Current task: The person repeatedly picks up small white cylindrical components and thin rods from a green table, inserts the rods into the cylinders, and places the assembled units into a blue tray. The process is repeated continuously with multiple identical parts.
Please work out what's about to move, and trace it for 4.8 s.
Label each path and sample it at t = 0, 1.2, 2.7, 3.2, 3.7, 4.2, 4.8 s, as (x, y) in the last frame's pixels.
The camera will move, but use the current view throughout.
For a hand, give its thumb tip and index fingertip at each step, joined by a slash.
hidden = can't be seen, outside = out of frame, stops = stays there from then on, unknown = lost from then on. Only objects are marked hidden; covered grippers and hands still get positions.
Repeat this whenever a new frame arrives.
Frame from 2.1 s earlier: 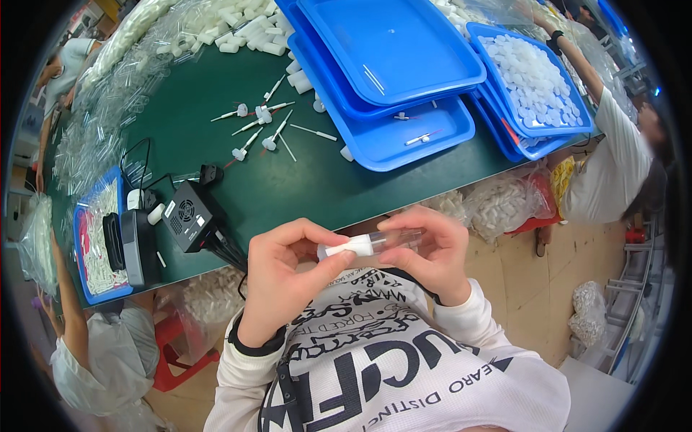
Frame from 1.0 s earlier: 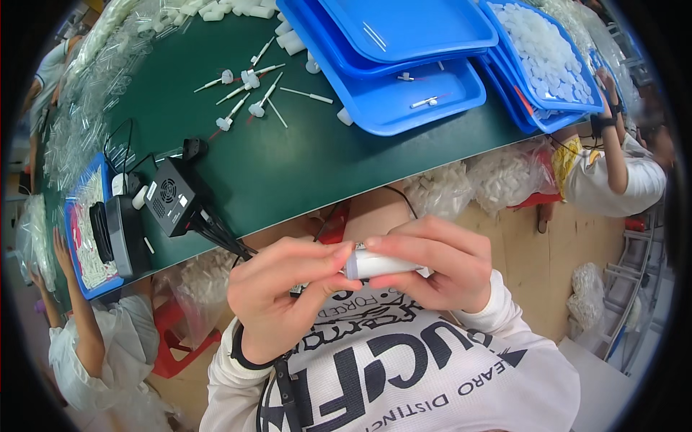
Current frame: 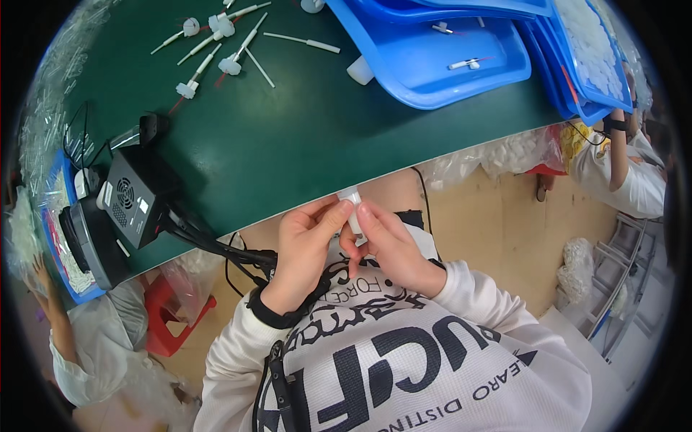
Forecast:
white cylinder with translucent cap: (353, 208) (350, 242) (347, 217) (364, 222) (356, 218) (353, 226) (350, 222)
left hand: (345, 204)/(354, 191) (340, 227)/(345, 220) (330, 211)/(343, 204) (335, 218)/(362, 199) (334, 212)/(351, 197) (334, 233)/(340, 214) (337, 213)/(342, 207)
right hand: (364, 204)/(335, 219) (349, 230)/(333, 217) (350, 230)/(340, 234) (354, 235)/(373, 225) (347, 229)/(356, 230) (353, 237)/(339, 225) (348, 220)/(341, 239)

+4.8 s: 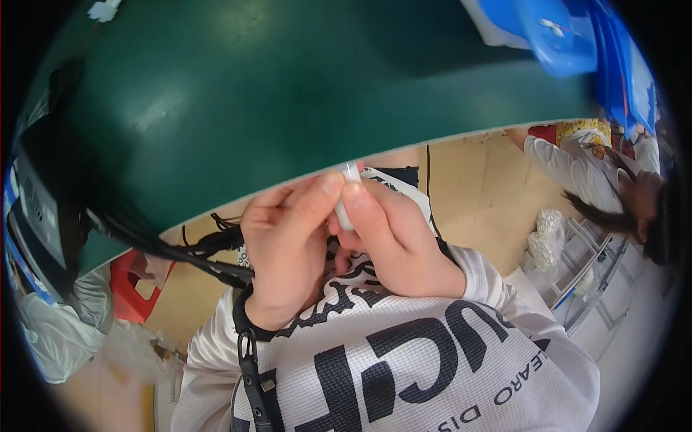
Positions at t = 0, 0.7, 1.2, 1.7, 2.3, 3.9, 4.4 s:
white cylinder with translucent cap: (347, 192) (376, 247) (356, 155) (361, 163) (357, 207) hidden hidden
clear glass tube: (346, 211) (382, 268) (359, 182) (359, 184) (375, 240) hidden hidden
left hand: (329, 179)/(335, 167) (371, 272)/(337, 193) (344, 182)/(342, 145) (344, 187)/(338, 149) (347, 224)/(339, 157) unknown
right hand: (346, 193)/(330, 214) (431, 251)/(359, 279) (390, 165)/(332, 211) (386, 177)/(326, 216) (394, 255)/(399, 225) (461, 123)/(466, 102) unknown

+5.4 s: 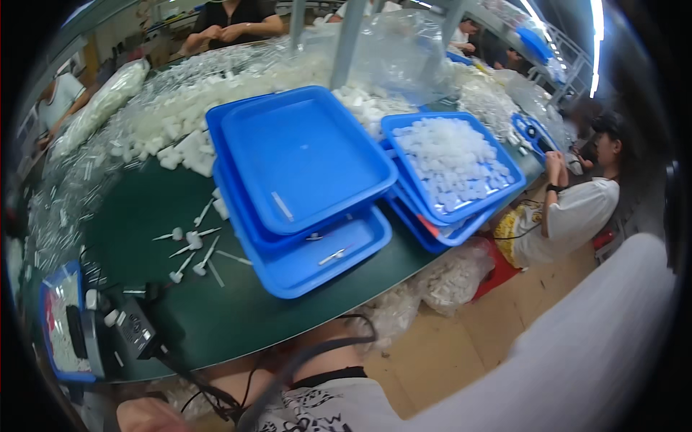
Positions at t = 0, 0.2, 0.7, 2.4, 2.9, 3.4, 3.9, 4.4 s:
left hand: outside/(189, 386) outside/(185, 376) (188, 427)/(207, 384) unknown

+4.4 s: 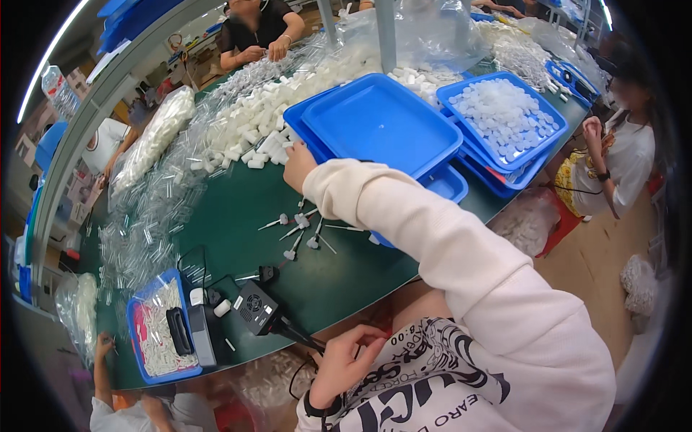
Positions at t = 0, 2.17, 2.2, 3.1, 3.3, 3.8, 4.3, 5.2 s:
white cylinder: hidden (383, 259) (385, 259) (378, 269) (375, 261) (369, 273) (340, 289) (277, 334)
thin rod with translucent cap and red wire: (291, 253) (346, 277) (348, 278) (338, 281) (339, 281) (349, 289) (323, 300) (264, 348)
left hand: (383, 341)/(382, 333) (332, 287)/(340, 275) (334, 288)/(341, 275) (343, 292)/(326, 271) (341, 292)/(327, 270) (347, 298)/(335, 279) (330, 304)/(313, 288) (285, 343)/(266, 334)
right hand: (301, 174)/(299, 169) (384, 271)/(371, 252) (385, 272)/(371, 252) (377, 263)/(370, 259) (374, 260)/(367, 247) (372, 284)/(360, 259) (347, 296)/(338, 274) (272, 292)/(259, 276)

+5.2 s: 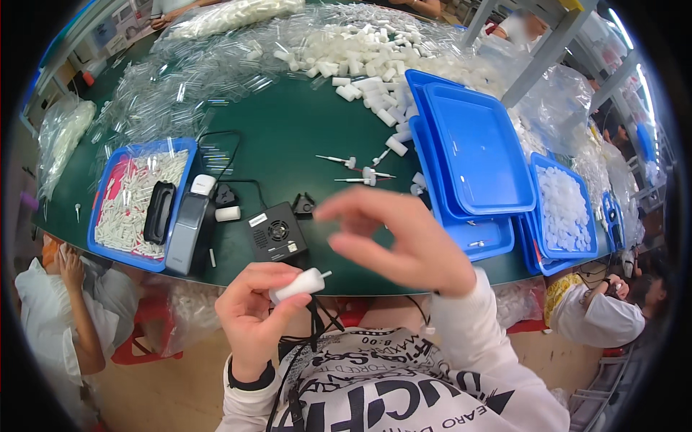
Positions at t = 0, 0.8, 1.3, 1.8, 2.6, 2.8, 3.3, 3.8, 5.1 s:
white cylinder: (302, 285) (385, 282) (393, 289) (413, 280) (421, 297) (426, 291) (435, 311) (427, 296) (381, 331)
thin rod with translucent cap and red wire: (277, 295) (363, 293) (371, 292) (394, 280) (402, 293) (406, 285) (414, 310) (407, 289) (383, 318)
clear glass tube: hidden (419, 278) (433, 291) (443, 283) (434, 299) (435, 295) (443, 312) (434, 300) (381, 339)
left hand: (304, 299)/(289, 279) (383, 294)/(382, 280) (393, 298)/(393, 281) (390, 293)/(388, 263) (391, 304)/(398, 287) (394, 296)/(406, 273) (406, 317)/(419, 300) (402, 309)/(405, 273) (382, 329)/(385, 318)
right hand: (339, 239)/(331, 213) (412, 291)/(401, 273) (424, 301)/(418, 275) (430, 289)/(427, 266) (414, 302)/(415, 277) (416, 298)/(415, 276) (423, 322)/(420, 295) (413, 308)/(417, 275) (417, 315)/(418, 299)

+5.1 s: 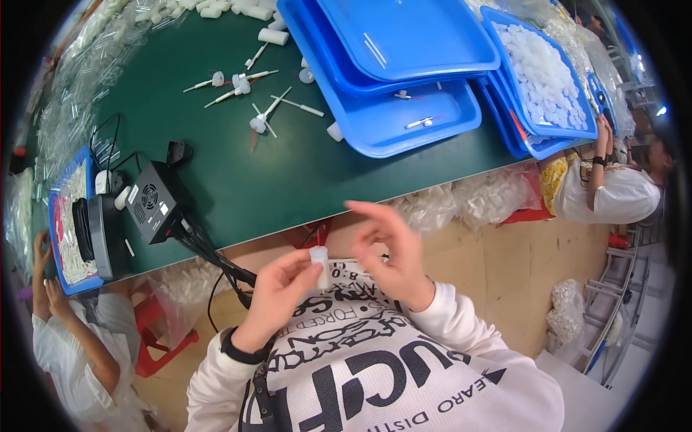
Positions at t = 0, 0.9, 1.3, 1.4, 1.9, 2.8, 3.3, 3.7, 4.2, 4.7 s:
white cylinder: (321, 271) (323, 251) (317, 250) (314, 250) (324, 248) (323, 247) (322, 249) (314, 254) (331, 261) (352, 274)
thin rod with translucent cap and red wire: (319, 254) (318, 238) (315, 238) (315, 235) (318, 232) (313, 233) (313, 235) (317, 244) (357, 254) (378, 266)
clear glass tube: (323, 281) hidden hidden hidden (326, 254) (326, 255) (325, 257) (311, 263) (317, 266) (338, 280)
left hand: (320, 269)/(323, 252) (307, 246)/(327, 241) (306, 240)/(323, 248) (304, 239)/(321, 245) (310, 238)/(323, 232) (312, 242)/(330, 232) (310, 243)/(331, 232) (324, 265)/(318, 229) (327, 279)/(297, 264) (348, 287)/(324, 276)
right hand: (353, 246)/(351, 222) (318, 257)/(319, 275) (318, 253)/(312, 281) (314, 252)/(308, 282) (316, 261)/(321, 260) (325, 265)/(342, 255) (324, 266)/(343, 258) (342, 269)/(340, 226) (356, 272)/(357, 239) (375, 280)/(384, 255)

